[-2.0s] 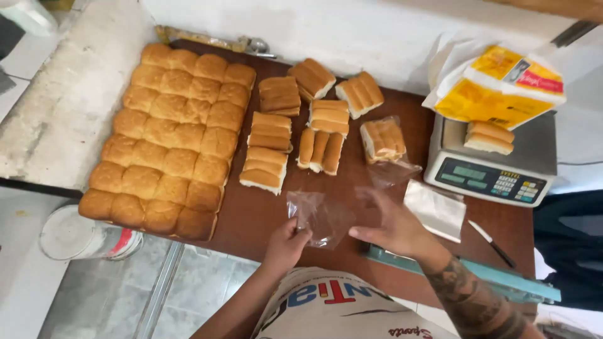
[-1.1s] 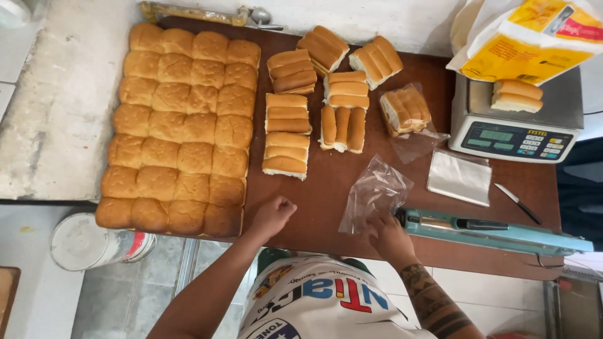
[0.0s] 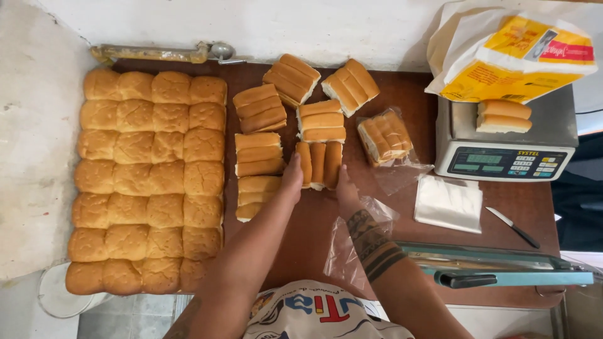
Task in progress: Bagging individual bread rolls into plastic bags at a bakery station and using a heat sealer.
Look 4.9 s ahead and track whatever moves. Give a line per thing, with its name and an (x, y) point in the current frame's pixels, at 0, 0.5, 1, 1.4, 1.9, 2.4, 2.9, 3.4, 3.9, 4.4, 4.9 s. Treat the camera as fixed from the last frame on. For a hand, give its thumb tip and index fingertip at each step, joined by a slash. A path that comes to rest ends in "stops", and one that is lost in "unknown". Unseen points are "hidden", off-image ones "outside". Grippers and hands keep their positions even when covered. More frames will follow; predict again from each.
stack of bread rolls: (319, 165) (321, 176) (315, 201) (327, 270) outside outside outside outside outside outside (333, 312)
left hand: (295, 153)/(293, 154) (301, 172)/(294, 164) (292, 201)/(276, 183) (305, 270)/(296, 249) outside/(293, 294) outside outside outside outside/(357, 335) (332, 287)/(319, 261) (327, 266)/(325, 261)
right hand: (339, 171)/(344, 172) (349, 176)/(345, 181) (347, 199)/(348, 195) (355, 265)/(353, 243) (337, 335)/(326, 310) outside outside outside outside outside/(359, 327) (355, 310)/(344, 292)

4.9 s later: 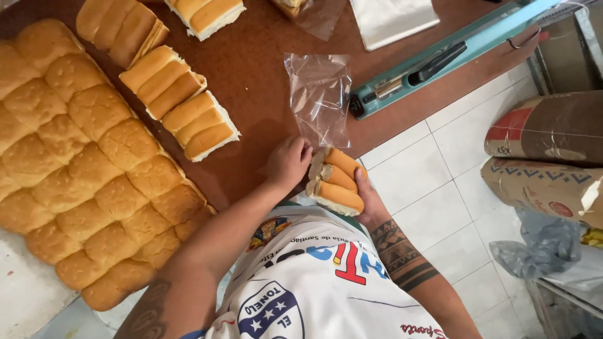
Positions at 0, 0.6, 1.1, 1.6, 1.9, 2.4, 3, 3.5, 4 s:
clear plastic bag: (318, 100) (316, 93) (299, 90) (282, 89) (274, 93) (270, 89) (271, 89) (270, 87) (267, 95)
stack of bread rolls: (336, 182) (337, 171) (337, 159) (335, 152) (331, 148) (328, 143) (330, 141) stops
left hand: (312, 149)/(307, 145) (303, 143)/(302, 140) (307, 149)/(308, 145) (304, 149)/(304, 144) (296, 153)/(295, 149) (293, 149)/(292, 147) (295, 150)/(294, 148) (294, 147)/(292, 144) (303, 152)/(301, 151)
right hand: (353, 167)/(338, 160) (359, 155)/(334, 160) (361, 144)/(334, 152) (356, 136)/(338, 143) (351, 131)/(355, 140) (347, 126)/(355, 138) (347, 124)/(356, 138) (347, 124)/(356, 137) (342, 123)/(352, 136)

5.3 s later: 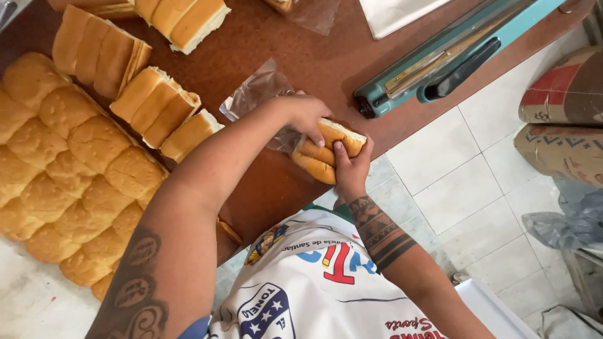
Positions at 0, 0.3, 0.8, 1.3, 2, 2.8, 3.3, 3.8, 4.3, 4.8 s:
clear plastic bag: (262, 99) (262, 93) (271, 84) (268, 100) (296, 126) (306, 128) (298, 120) (299, 113) (290, 124) (293, 114)
stack of bread rolls: (327, 151) (327, 151) (330, 138) (326, 146) (317, 192) (341, 180) (334, 172) (333, 167) (333, 170) (325, 166)
left hand: (323, 150)/(319, 126) (328, 152)/(327, 125) (292, 124)/(283, 128) (314, 134)/(306, 128) (307, 173)/(307, 164) (345, 169)/(323, 165) (322, 174)/(306, 169) (318, 172)/(313, 165) (320, 182)/(320, 178) (313, 172)/(284, 165)
right hand: (336, 141)/(363, 129) (340, 140)/(362, 130) (345, 129)/(358, 129) (339, 136)/(353, 140) (329, 190)/(335, 172) (337, 168)/(337, 160) (339, 158)/(339, 155) (337, 150)/(339, 149) (345, 165)/(346, 161) (334, 166)/(335, 165)

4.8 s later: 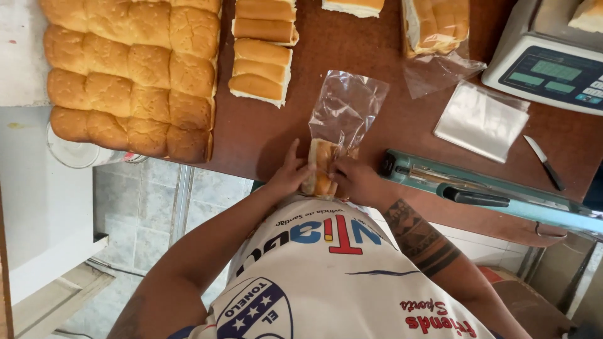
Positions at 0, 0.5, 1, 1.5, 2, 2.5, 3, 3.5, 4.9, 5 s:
clear plastic bag: (344, 115) (320, 108) (326, 108) (340, 152) (330, 175) (330, 182) (322, 177) (334, 175) stops
stack of bread rolls: (325, 169) (321, 160) (346, 158) (356, 153) (344, 152) (332, 159) (325, 153) (340, 158) (336, 165) (336, 165)
left hand: (316, 163)/(298, 140) (314, 153)/(314, 158) (310, 147)/(300, 138) (339, 178)/(363, 132) (347, 175)/(349, 136) (340, 177)/(337, 141) (338, 165)/(333, 136) (340, 149)/(340, 125) (337, 139)/(338, 136) (340, 145)/(337, 140)
right hand: (331, 175)/(332, 175) (359, 169)/(366, 165) (338, 176)/(370, 142) (340, 174)/(382, 124) (338, 164)/(357, 124) (329, 170)/(336, 135) (329, 159)/(329, 138) (349, 153)/(367, 119) (343, 144)/(347, 131) (348, 143)/(348, 133)

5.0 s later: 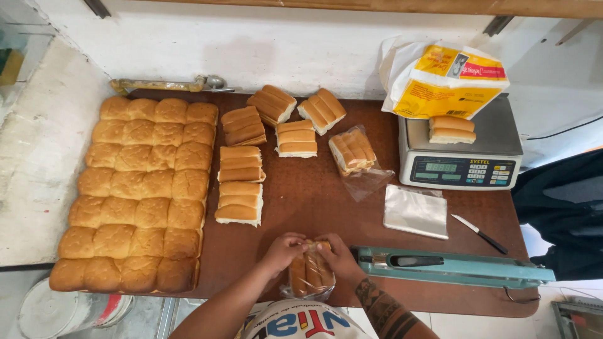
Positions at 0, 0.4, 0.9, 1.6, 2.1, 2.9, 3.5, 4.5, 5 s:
clear plastic bag: (311, 275) (307, 278) (307, 281) (307, 283) (323, 254) (320, 245) (318, 239) (312, 200) (333, 192)
stack of bread rolls: (311, 267) (307, 275) (307, 279) (307, 283) (330, 254) (322, 247) (314, 238) (307, 195) (329, 187)
left hand: (310, 248)/(308, 245) (308, 253)/(305, 256) (317, 268)/(310, 264) (324, 263)/(316, 261) (330, 254)/(326, 252) (310, 237)/(309, 238) (298, 226)/(299, 225) (340, 214)/(339, 213) (270, 259)/(271, 250)
right hand: (316, 245)/(315, 237) (319, 253)/(318, 248) (322, 249)/(317, 249) (318, 252)/(320, 246) (341, 260)/(349, 257) (326, 247)/(334, 251) (341, 237)/(342, 254) (344, 217)/(341, 220) (360, 215)/(360, 212)

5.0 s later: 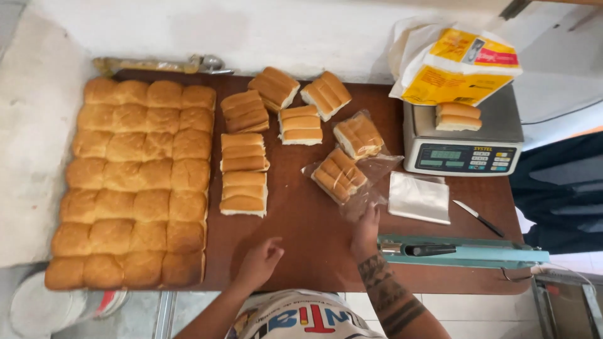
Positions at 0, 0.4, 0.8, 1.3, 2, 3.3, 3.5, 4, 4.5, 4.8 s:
clear plastic bag: hidden hidden hidden hidden (416, 195) (446, 172) (433, 177) (402, 181) (382, 180) (328, 201)
clear plastic bag: hidden hidden hidden hidden hidden (473, 182) (459, 186) (434, 194) (449, 198) (449, 198)
left hand: (282, 249)/(282, 240) (266, 260)/(268, 254) (265, 261)/(263, 254) (264, 327)/(256, 325) (269, 318)/(267, 319) (446, 189)/(439, 172) (415, 175)/(415, 176) (384, 158)/(383, 165) (371, 175)/(363, 174) (344, 202)/(319, 186)
right hand: (372, 204)/(370, 200) (343, 214)/(344, 195) (380, 183)/(376, 168) (406, 169)/(401, 157) (420, 204)/(409, 198) (490, 194)/(481, 183) (472, 196)/(470, 189) (459, 198)/(460, 196) (417, 183)/(406, 162) (352, 185)/(361, 164)

